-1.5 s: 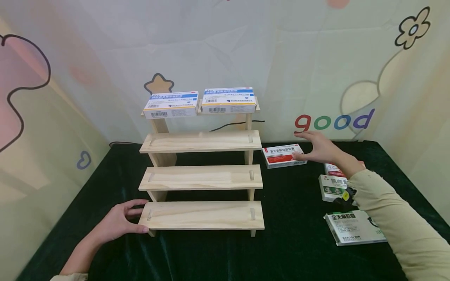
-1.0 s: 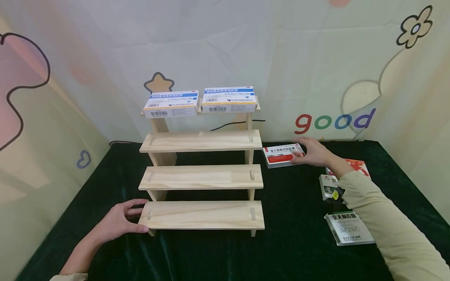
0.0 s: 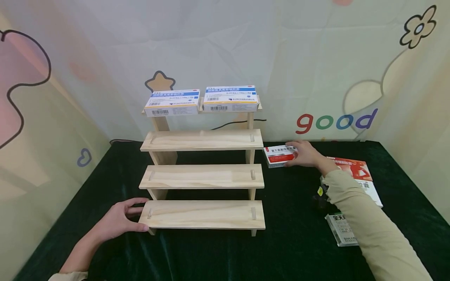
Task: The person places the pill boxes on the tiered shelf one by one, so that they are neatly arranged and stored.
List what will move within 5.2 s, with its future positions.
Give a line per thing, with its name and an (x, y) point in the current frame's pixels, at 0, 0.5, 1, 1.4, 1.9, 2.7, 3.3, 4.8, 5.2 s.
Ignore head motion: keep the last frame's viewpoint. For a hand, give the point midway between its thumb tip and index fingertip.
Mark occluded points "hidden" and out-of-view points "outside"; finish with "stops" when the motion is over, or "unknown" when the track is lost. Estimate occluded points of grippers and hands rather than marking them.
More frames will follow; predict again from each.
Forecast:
white pill box with red stripe: (285, 155) (285, 157) (286, 158) (290, 156) (294, 153) (297, 146) (298, 142) (287, 136) (278, 136)
right hand: (284, 153) (284, 155) (285, 157) (290, 156) (293, 153) (298, 147) (300, 142) (291, 136) (282, 137)

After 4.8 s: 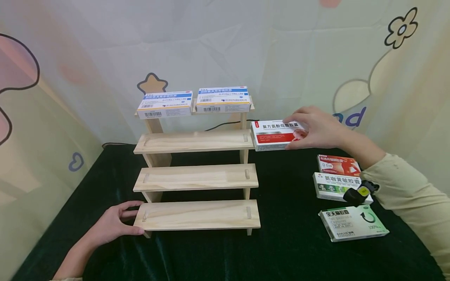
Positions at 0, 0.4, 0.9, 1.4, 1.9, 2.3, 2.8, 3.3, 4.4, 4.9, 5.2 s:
white pill box with red stripe: (279, 135) (271, 136) (256, 136) (241, 138) (224, 141) (211, 141) (197, 143) (185, 143) (167, 143) (163, 142) (162, 142)
right hand: (283, 135) (275, 136) (261, 137) (247, 139) (231, 141) (220, 141) (207, 144) (196, 143) (179, 143) (176, 141) (174, 141)

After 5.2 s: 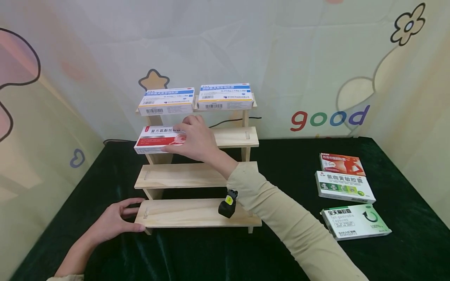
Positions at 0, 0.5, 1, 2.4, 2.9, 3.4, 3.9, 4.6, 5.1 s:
right hand: (176, 138) (174, 138) (172, 137) (200, 144) (227, 145) (262, 145) (293, 143) (321, 152) (335, 158)

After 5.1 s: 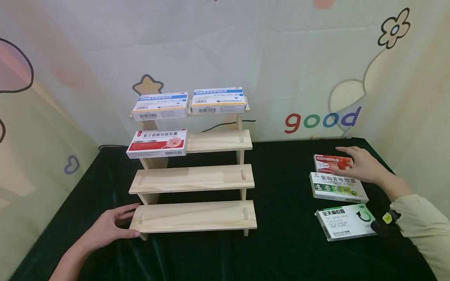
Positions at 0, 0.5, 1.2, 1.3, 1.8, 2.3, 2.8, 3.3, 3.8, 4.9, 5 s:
red and orange pill box: (335, 165) (335, 164) (334, 164) (335, 164) (336, 164) (336, 164) (338, 164) (336, 160) (331, 157) (312, 149) (310, 148)
right hand: (329, 158) (330, 162) (330, 163) (330, 163) (332, 164) (333, 165) (335, 163) (333, 158) (329, 155) (313, 148) (312, 147)

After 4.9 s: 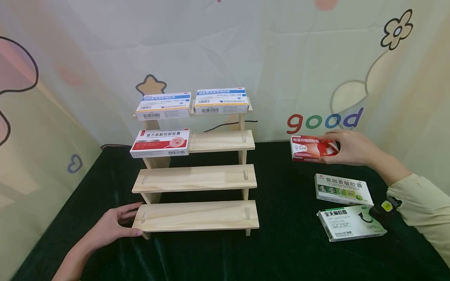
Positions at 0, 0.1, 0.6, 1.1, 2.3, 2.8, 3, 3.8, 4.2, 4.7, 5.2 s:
red and orange pill box: (315, 149) (313, 148) (306, 144) (298, 140) (266, 136) (252, 137) (244, 138) (229, 141) (224, 141) (219, 141) (218, 141)
right hand: (315, 149) (314, 148) (307, 143) (300, 139) (271, 136) (257, 138) (250, 139) (235, 141) (230, 141) stops

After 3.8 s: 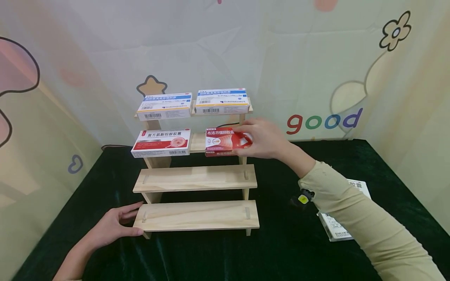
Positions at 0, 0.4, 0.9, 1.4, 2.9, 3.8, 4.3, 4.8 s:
red and orange pill box: (229, 141) (225, 141) (220, 141) stops
white and green pill box with ring graphic: (343, 226) (343, 226) (343, 226) (343, 226) (343, 226) (343, 226) (343, 226) (356, 219)
right hand: (235, 141) (231, 141) (227, 141) (228, 140) (299, 162) (328, 190) (339, 207) (346, 217)

